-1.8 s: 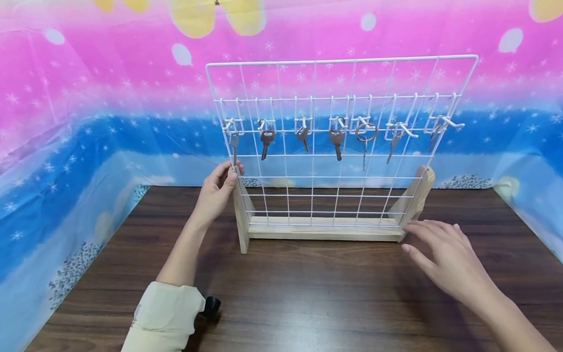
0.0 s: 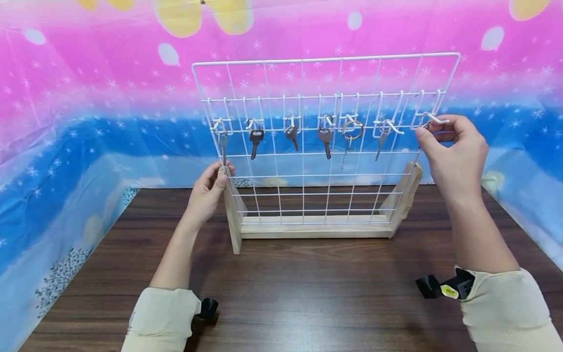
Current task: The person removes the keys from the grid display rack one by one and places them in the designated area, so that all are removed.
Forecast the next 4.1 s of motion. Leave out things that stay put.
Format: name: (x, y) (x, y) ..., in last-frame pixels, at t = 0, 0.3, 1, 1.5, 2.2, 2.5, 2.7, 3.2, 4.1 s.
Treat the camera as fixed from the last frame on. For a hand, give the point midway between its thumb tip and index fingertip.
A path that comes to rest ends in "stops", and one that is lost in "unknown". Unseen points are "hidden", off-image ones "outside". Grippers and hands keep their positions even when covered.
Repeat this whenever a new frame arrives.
silver key with small ring: (422, 128) (425, 128) (439, 131) (455, 130) (499, 203) (501, 231) (493, 248) (485, 277) (480, 281)
right hand: (411, 128) (411, 128) (426, 124) (442, 121) (481, 196) (482, 222) (475, 240) (462, 257) (459, 264)

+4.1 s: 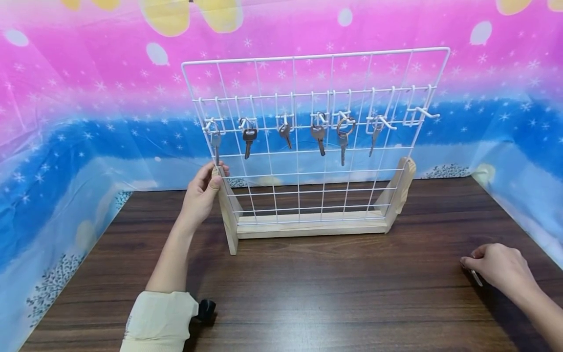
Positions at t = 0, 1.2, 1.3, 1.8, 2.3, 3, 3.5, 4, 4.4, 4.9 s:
silver square-headed key with ring: (375, 137) (375, 137) (375, 137) (375, 136) (369, 138) (381, 143) (393, 143) (402, 151) (413, 169) (442, 207)
right hand: (453, 257) (391, 160) (382, 153) (362, 139) (359, 144) (370, 151) (382, 151) (391, 156) (403, 175) (431, 210)

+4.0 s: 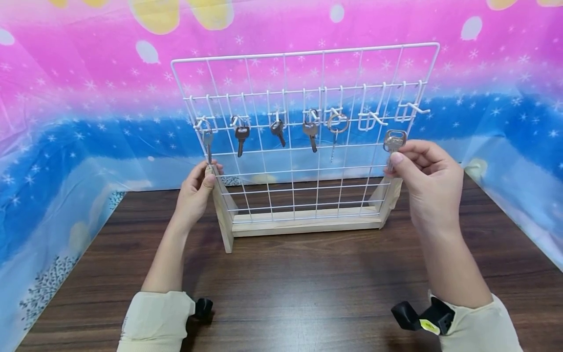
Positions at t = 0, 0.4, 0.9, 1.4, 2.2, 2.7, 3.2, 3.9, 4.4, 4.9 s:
silver square-headed key with ring: (393, 147) (404, 165) (433, 202) (448, 233) (445, 264) (449, 265) stops
right hand: (383, 153) (395, 171) (423, 205) (437, 233) (434, 262) (437, 264) (442, 264) (441, 262) (421, 217) (367, 173)

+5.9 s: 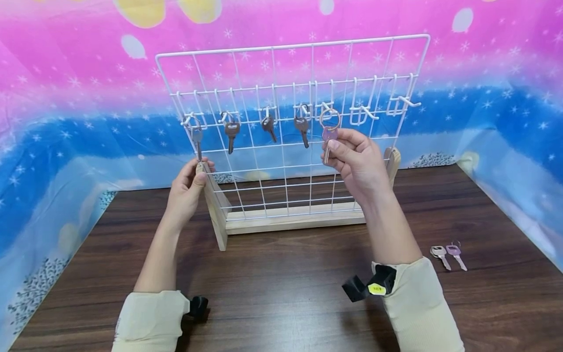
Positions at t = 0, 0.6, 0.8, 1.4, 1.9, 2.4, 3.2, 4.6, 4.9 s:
silver key with large ring: (329, 140) (338, 140) (340, 136) (351, 165) (366, 214) (397, 235) (418, 256) stops
right hand: (322, 139) (332, 142) (333, 140) (343, 164) (359, 208) (387, 231) (408, 249) (407, 252) (407, 254)

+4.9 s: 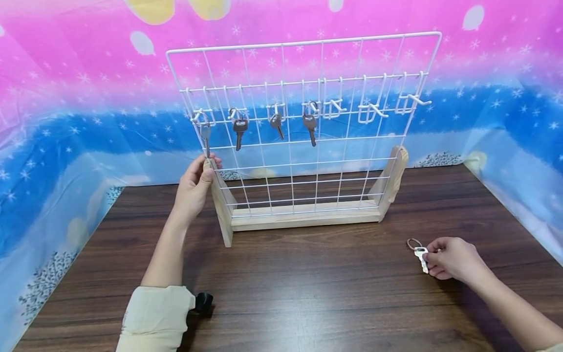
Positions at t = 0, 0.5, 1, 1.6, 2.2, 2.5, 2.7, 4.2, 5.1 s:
silver square-headed key with ring: (311, 127) (311, 127) (311, 127) (311, 127) (311, 127) (310, 125) (308, 126) (348, 146) (355, 207)
right hand: (413, 253) (413, 252) (410, 228) (371, 187) (323, 149) (306, 133) (303, 130) (343, 144) (350, 204)

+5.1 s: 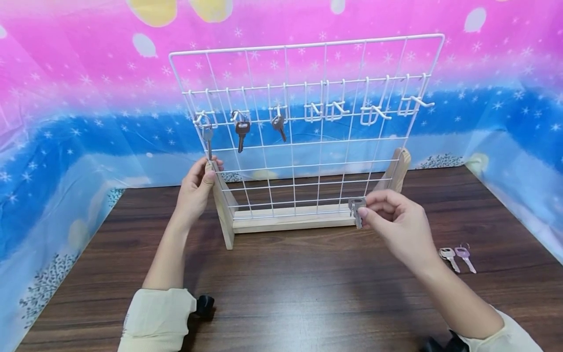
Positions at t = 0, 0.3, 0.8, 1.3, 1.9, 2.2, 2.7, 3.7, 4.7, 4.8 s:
silver square-headed key with ring: (357, 209) (373, 227) (392, 237) (403, 248) (402, 259) stops
right hand: (353, 206) (367, 223) (385, 233) (393, 242) (392, 254) (392, 257) (392, 259) (370, 230) (286, 146) (282, 140)

